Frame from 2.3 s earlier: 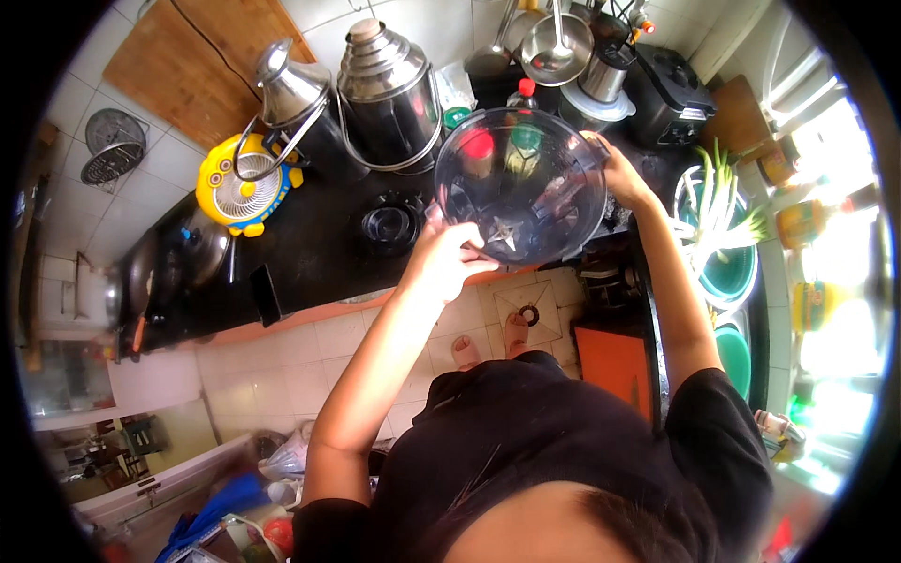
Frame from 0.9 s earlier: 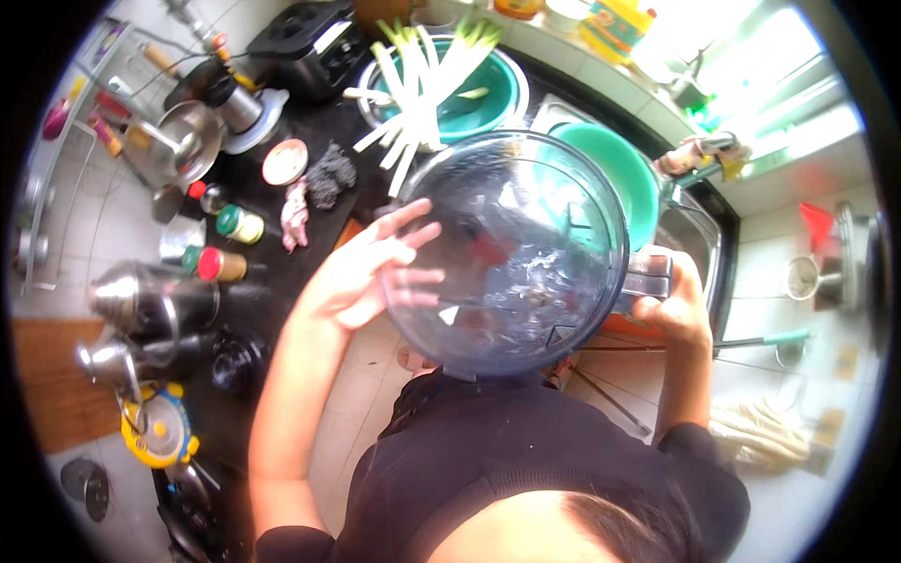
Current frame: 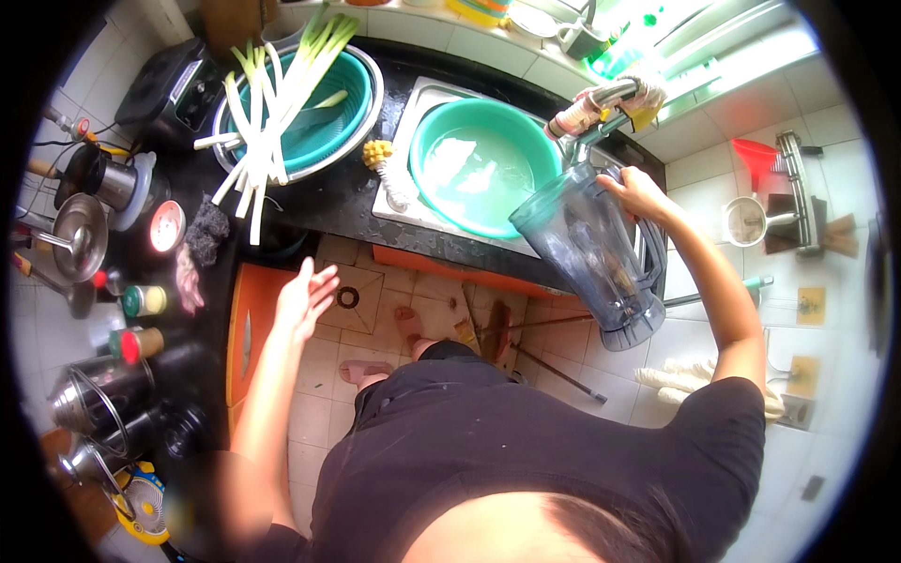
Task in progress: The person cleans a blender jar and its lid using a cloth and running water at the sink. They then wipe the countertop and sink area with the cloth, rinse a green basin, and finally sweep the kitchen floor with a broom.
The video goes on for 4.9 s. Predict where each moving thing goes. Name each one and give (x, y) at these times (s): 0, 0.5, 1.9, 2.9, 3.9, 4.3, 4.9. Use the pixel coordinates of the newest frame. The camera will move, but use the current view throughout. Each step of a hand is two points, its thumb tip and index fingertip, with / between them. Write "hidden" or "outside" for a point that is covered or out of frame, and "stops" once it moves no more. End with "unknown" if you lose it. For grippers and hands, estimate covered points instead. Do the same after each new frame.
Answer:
clear blender jar: (591, 256) (597, 247) hidden hidden (67, 146) stops
left hand: (311, 259)/(328, 268) (307, 351)/(311, 346) (291, 458)/(291, 457) (280, 428)/(284, 428) (259, 411)/(272, 416) (218, 468)/(218, 475) (212, 470)/(205, 472)
right hand: (599, 178)/(625, 202) (595, 154)/(626, 180) outside outside outside (222, 184)/(225, 177) (347, 338)/(345, 363)

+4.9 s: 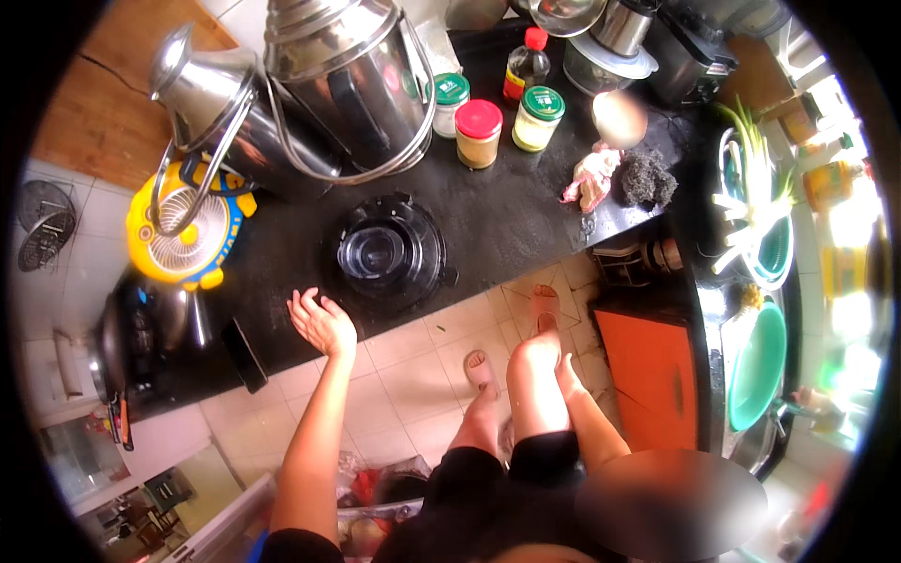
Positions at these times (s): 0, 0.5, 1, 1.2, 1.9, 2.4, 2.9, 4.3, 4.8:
pink and white cloth: (591, 177) (591, 177) (591, 177) (591, 177) (591, 177) (591, 177) (591, 177) (513, 187) (564, 154)
left hand: (325, 300)/(314, 291) (326, 299)/(315, 291) (324, 298)/(312, 289) (323, 297)/(311, 288) (322, 295)/(310, 287) (319, 294)/(308, 286) (321, 296)/(309, 287) (324, 302)/(311, 297) (455, 281)/(432, 242)
right hand: (569, 352)/(535, 362) (556, 358)/(534, 370) (557, 357)/(541, 364) (557, 356)/(545, 363) (552, 365)/(549, 369) (632, 357)/(615, 341) (609, 338)/(608, 328) (506, 233)/(499, 207) (569, 179)/(564, 162)

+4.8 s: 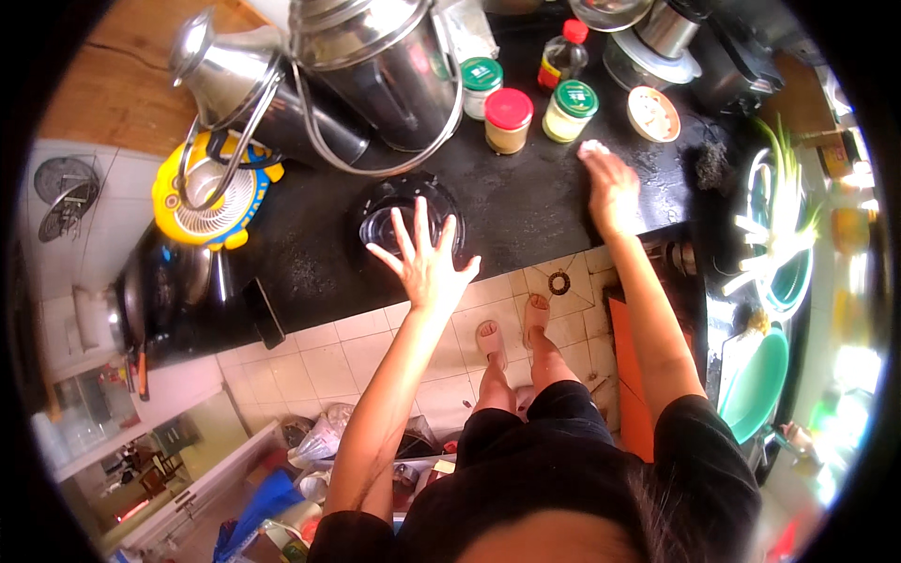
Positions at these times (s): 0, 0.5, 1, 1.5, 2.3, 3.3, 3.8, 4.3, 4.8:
black blender lid: (408, 222) (345, 235) (336, 243) stops
pink and white cloth: (593, 151) (407, 183) (608, 173) (610, 150) (697, 120) (683, 252) (715, 321) (710, 442) (700, 393)
green-lidded jar with pale yellow contents: (569, 111) (569, 111) (569, 111) (575, 114) (540, 100) stops
small bowl of garlic: (653, 114) (653, 114) (653, 114) (653, 114) (650, 119) (615, 137) stops
steel wool scrubber: (711, 166) (711, 166) (711, 166) (711, 166) (722, 150) (721, 145) (721, 145) hidden hidden
left hand: (470, 263)/(452, 224) (394, 276)/(378, 241) (394, 253)/(384, 226) (579, 120)/(581, 109) (617, 126)/(611, 123) (511, 257)/(510, 243) (547, 322)/(548, 309) (506, 335)/(508, 322) (641, 358)/(641, 348)
right hand: (594, 176)/(592, 158) (425, 211)/(415, 193) (625, 205)/(618, 184) (617, 173)/(614, 153) (690, 127)/(697, 119) (683, 282)/(687, 264) (699, 344)/(714, 336) (701, 457)/(709, 450) (689, 410)/(703, 400)

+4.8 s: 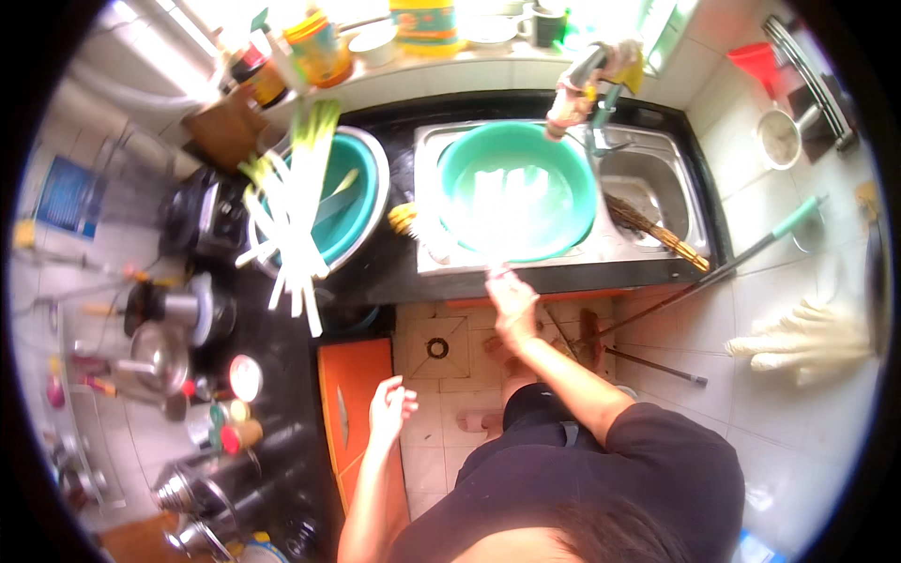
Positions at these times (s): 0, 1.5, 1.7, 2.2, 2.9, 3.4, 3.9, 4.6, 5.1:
pink and white cloth: (498, 276) (397, 186) (395, 252) (394, 131) (442, 286) (642, 262) (662, 140) (598, 185) (464, 271)
white bottle brush with yellow tip: (421, 229) (390, 312) (381, 332) (377, 356) (386, 357) (396, 333) (386, 281) (388, 241) (405, 230)
left hand: (399, 391)/(399, 382) (398, 352)/(394, 347) (390, 370)/(387, 365) (385, 394)/(384, 391) (383, 389)/(381, 381) (385, 362)/(384, 353) (378, 308)/(373, 303) (401, 264)/(377, 263) (442, 253)/(463, 255)
right hand: (510, 298)/(500, 280) (401, 208)/(394, 189) (407, 245)/(407, 236) (397, 144)/(389, 134) (463, 308)/(442, 296) (645, 261)/(642, 246) (662, 145)/(665, 135) (611, 199)/(604, 181) (470, 291)/(466, 262)

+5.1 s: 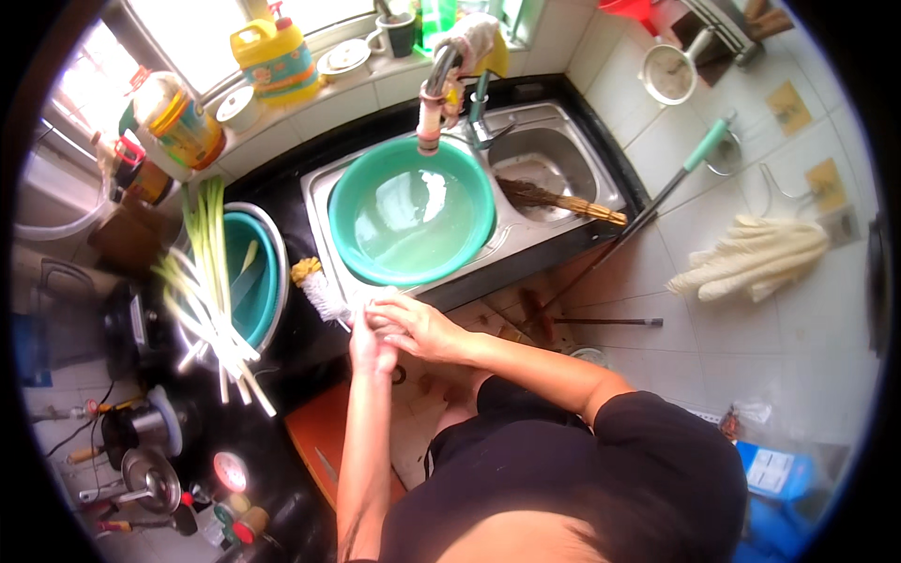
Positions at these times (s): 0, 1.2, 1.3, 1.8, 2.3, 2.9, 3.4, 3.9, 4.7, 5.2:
pink and white cloth: (380, 312) (387, 279) (384, 286) (381, 306) (395, 293) (398, 286) (393, 293) (393, 283) (513, 178) (542, 226)
bamboo pot brush: (560, 201) (598, 150) (604, 159) stops
dark steel wool scrubber: hidden (527, 190) (527, 190) (537, 154) (554, 116) (554, 116) (532, 175) (367, 201) (256, 199) (256, 199)
grey square scouring cloth: hidden (553, 163) (553, 163) (553, 163) (545, 184) (490, 180) (392, 211) stops
left hand: (356, 300)/(376, 295) (360, 257)/(372, 258) (355, 266)/(368, 265) (351, 289)/(367, 286) (364, 278)/(379, 270) (374, 266)/(388, 264) (366, 274)/(380, 272) (363, 264)/(378, 260) (396, 272)/(397, 273) (410, 263)/(413, 264)
right hand: (391, 332)/(378, 307) (603, 162)/(606, 147) (567, 171)/(564, 158) (540, 159)/(546, 151) (539, 187)/(548, 178) (514, 189)/(512, 171) (542, 177)/(542, 163) (394, 193)/(396, 185) (506, 182)/(513, 175) (541, 225)/(537, 226)

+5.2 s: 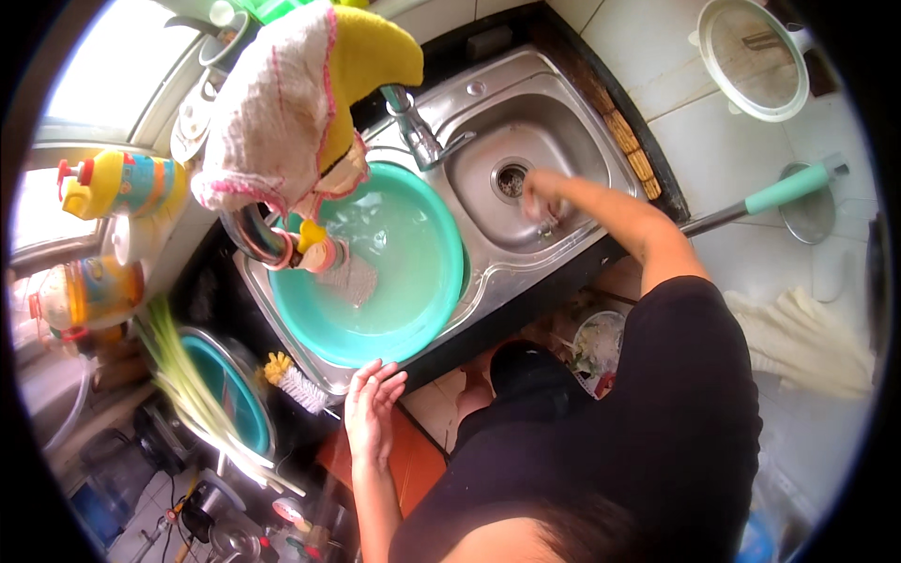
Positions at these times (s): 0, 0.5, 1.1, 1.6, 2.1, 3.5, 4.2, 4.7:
pink and white cloth: (543, 214) (538, 230) (405, 215) (401, 243) (391, 243) (373, 296) (378, 271) (409, 283)
left hand: (372, 377)/(378, 361) (367, 399)/(372, 383) (359, 434)/(363, 418) (363, 434)/(365, 419) (374, 367)/(383, 353) (350, 272)/(361, 275) (358, 268)/(329, 262) (396, 266)/(399, 260)
right hand: (542, 212)/(537, 214) (538, 238)/(518, 237) (414, 221)/(406, 210) (383, 228)/(395, 239) (390, 244)/(390, 225) (349, 287)/(366, 290) (367, 244)/(371, 264) (419, 274)/(408, 250)

